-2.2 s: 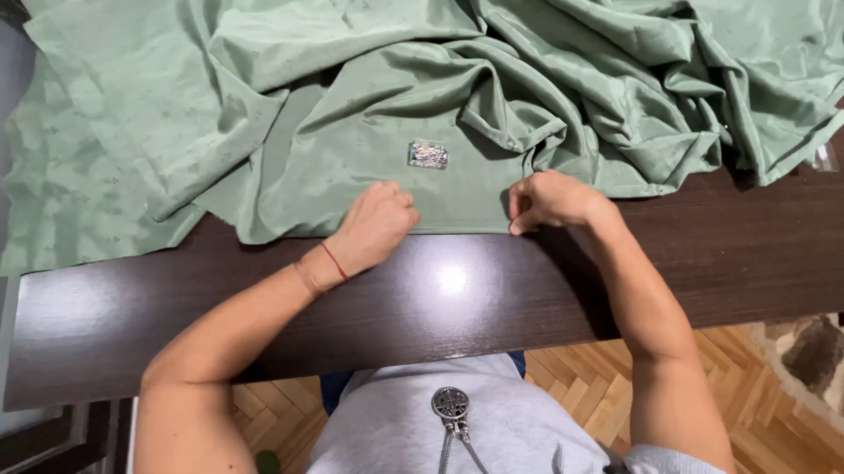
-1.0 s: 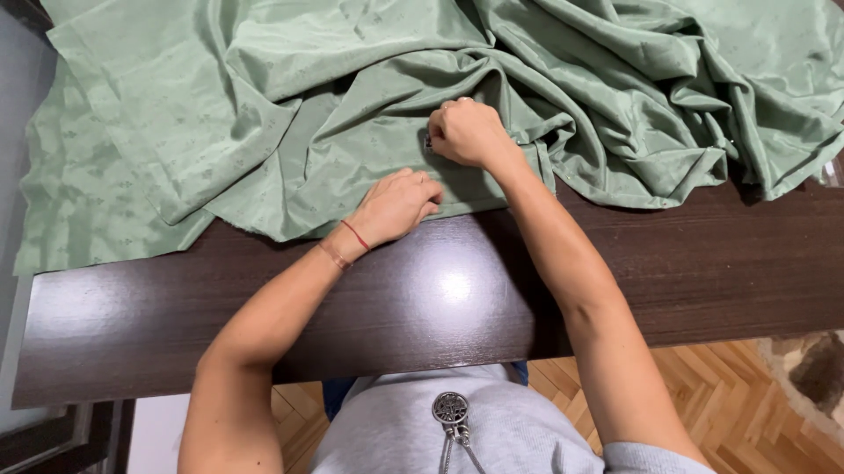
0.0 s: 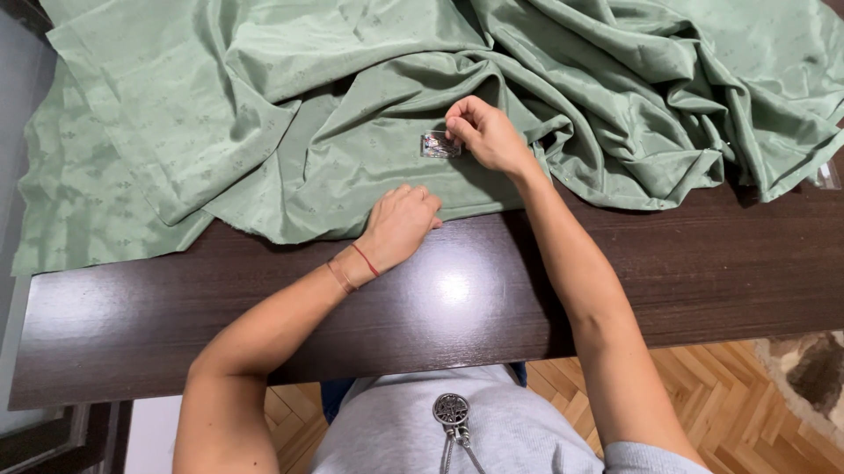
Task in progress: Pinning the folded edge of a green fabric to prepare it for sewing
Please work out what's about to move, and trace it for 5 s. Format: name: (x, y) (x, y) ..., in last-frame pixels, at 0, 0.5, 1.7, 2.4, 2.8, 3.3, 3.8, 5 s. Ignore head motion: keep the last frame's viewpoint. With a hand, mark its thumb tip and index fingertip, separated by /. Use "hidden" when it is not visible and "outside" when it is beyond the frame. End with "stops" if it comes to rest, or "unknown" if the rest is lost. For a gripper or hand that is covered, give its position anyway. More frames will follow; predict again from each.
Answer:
sewing pin: (442, 130) (435, 140) hidden hidden hidden hidden (459, 219) (450, 219)
left hand: (440, 224)/(431, 213) (438, 222)/(435, 215) (455, 221)/(442, 217) (449, 213)/(437, 218) (449, 214)/(439, 212) (448, 218)/(443, 214) (447, 225)/(437, 226) (453, 228)/(449, 232)
right hand: (448, 122)/(447, 121) (448, 146)/(436, 120) (507, 205)/(511, 200) (507, 208)/(513, 203) (472, 218)/(481, 211) (473, 222)/(474, 214) (464, 221)/(466, 212) (458, 225)/(468, 200)

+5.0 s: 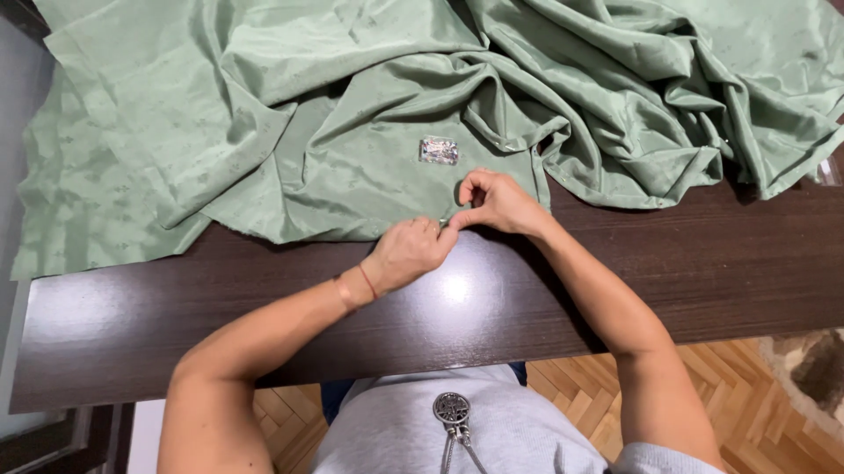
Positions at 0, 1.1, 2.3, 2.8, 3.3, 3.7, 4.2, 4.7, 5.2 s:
small clear box of pins: (439, 151) (431, 152) (473, 154) stops
left hand: (447, 231)/(443, 235) (412, 158)/(403, 159) (372, 209)/(366, 189) (386, 215)/(386, 206) (391, 208)/(384, 196) (391, 210)/(390, 195) (393, 210)/(389, 209) (388, 203)/(381, 204) (387, 203)/(393, 203)
right hand: (453, 227)/(462, 202) (437, 155)/(429, 141) (491, 184)/(497, 179) (467, 221)/(471, 218) (466, 223)/(471, 220) (464, 222)/(469, 218) (466, 218)/(471, 210) (471, 208)/(480, 204) (503, 180)/(500, 182)

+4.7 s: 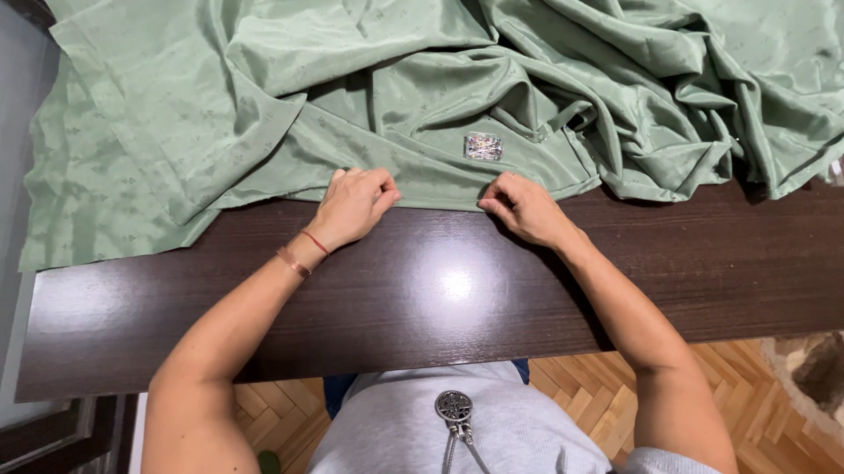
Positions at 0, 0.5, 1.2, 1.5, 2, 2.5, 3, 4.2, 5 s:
left hand: (396, 196)/(389, 197) (395, 197)/(401, 196) (394, 199)/(397, 196) (389, 198)/(386, 195) (388, 200)/(384, 196) (401, 204)/(391, 202) (397, 202)/(394, 199) (381, 196)/(382, 189) (274, 221)/(268, 205)
right hand: (480, 202)/(488, 198) (512, 174)/(509, 176) (419, 199)/(418, 192) (424, 209)/(420, 202) (413, 206)/(415, 202) (416, 206)/(419, 203) (413, 211)/(412, 195) (411, 217)/(416, 188) (496, 168)/(503, 133)

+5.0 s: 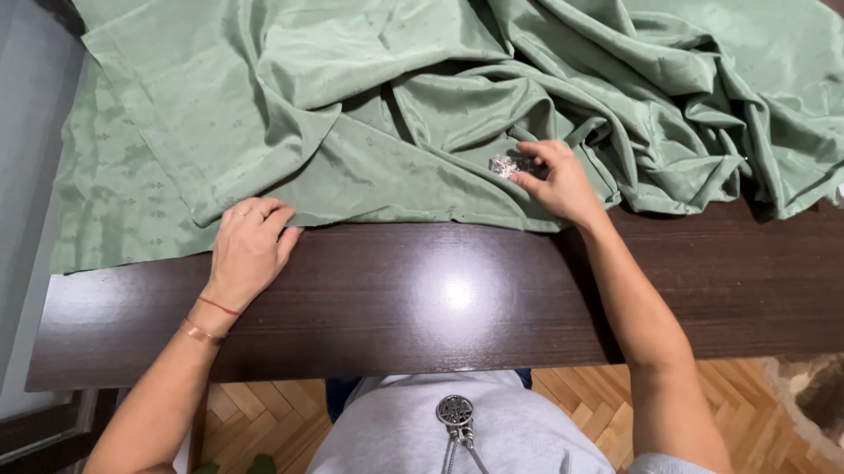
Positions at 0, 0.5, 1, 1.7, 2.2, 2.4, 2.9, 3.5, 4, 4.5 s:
green fabric: (455, 112) (477, 107) (482, 111) (469, 119) (459, 126) stops
small clear box of pins: (509, 167) (573, 147) (575, 141) (482, 181) (451, 181) stops
left hand: (296, 227)/(291, 212) (379, 164)/(387, 160) (427, 171)/(429, 165) (392, 238)/(373, 236) (361, 244)/(351, 226) (366, 249)/(358, 242) (366, 230)/(366, 224) (403, 244)/(401, 234) (402, 233)/(393, 239) (405, 229)/(386, 237)
right hand: (512, 178)/(519, 145) (562, 153)/(575, 131) (573, 150)/(586, 132) (481, 190)/(487, 165) (502, 206)/(499, 202) (493, 248)/(494, 226) (479, 249)/(478, 237) (474, 250)/(473, 235) (478, 236)/(479, 235) (479, 235)/(482, 231)

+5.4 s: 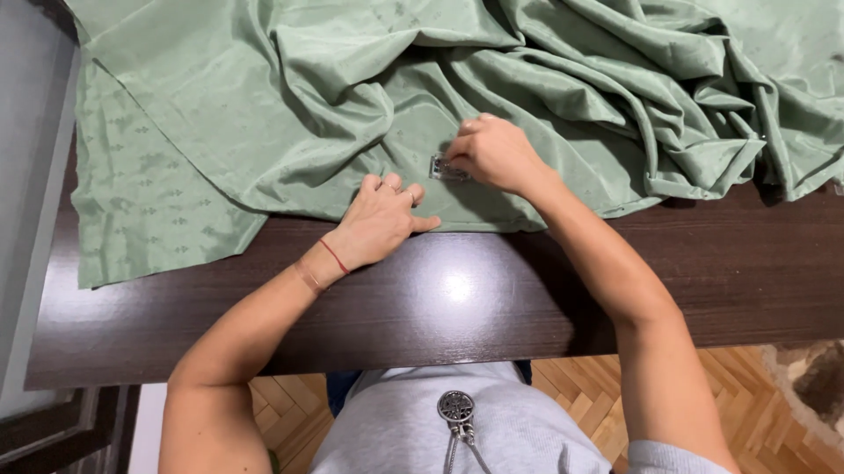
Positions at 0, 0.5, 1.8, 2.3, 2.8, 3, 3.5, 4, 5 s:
left hand: (412, 220)/(429, 225) (413, 217)/(433, 225) (412, 221)/(421, 228) (424, 228)/(412, 233) (425, 222)/(422, 221) (428, 227)/(419, 223) (421, 225)/(418, 222) (422, 225)/(414, 220) (415, 238)/(408, 240)
right hand: (450, 167)/(455, 159) (442, 164)/(443, 162) (447, 224)/(451, 218) (452, 228)/(458, 222) (446, 231)/(450, 222) (444, 231)/(448, 222) (444, 232)/(447, 222) (437, 243)/(441, 207) (467, 170)/(473, 164)

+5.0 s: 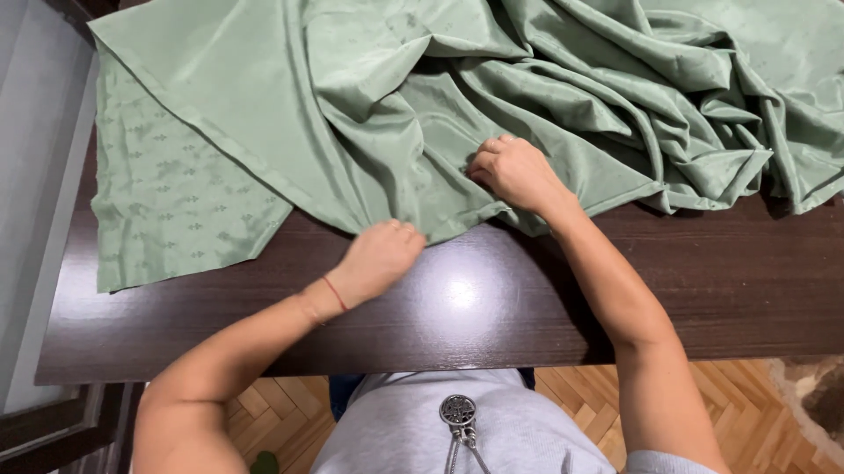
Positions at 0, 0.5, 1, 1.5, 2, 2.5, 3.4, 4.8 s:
green fabric: (462, 112) (463, 115) (442, 117) (450, 115) (454, 115) (456, 94) (456, 107) (460, 118)
small clear box of pins: hidden hidden (538, 140) (558, 155) (489, 157) (499, 124) (446, 155) (446, 155)
left hand: (420, 245)/(414, 247) (519, 259)/(507, 262) (326, 143)/(302, 115) (279, 160)/(248, 177) (382, 173)/(366, 134) (385, 146)/(384, 140) (407, 240)/(408, 203) (406, 246)/(400, 226)
right hand: (472, 178)/(478, 173) (476, 157)/(480, 150) (539, 140)/(542, 135) (562, 158)/(562, 154) (487, 154)/(490, 152) (497, 120)/(498, 116) (508, 197)/(503, 162) (509, 238)/(508, 235)

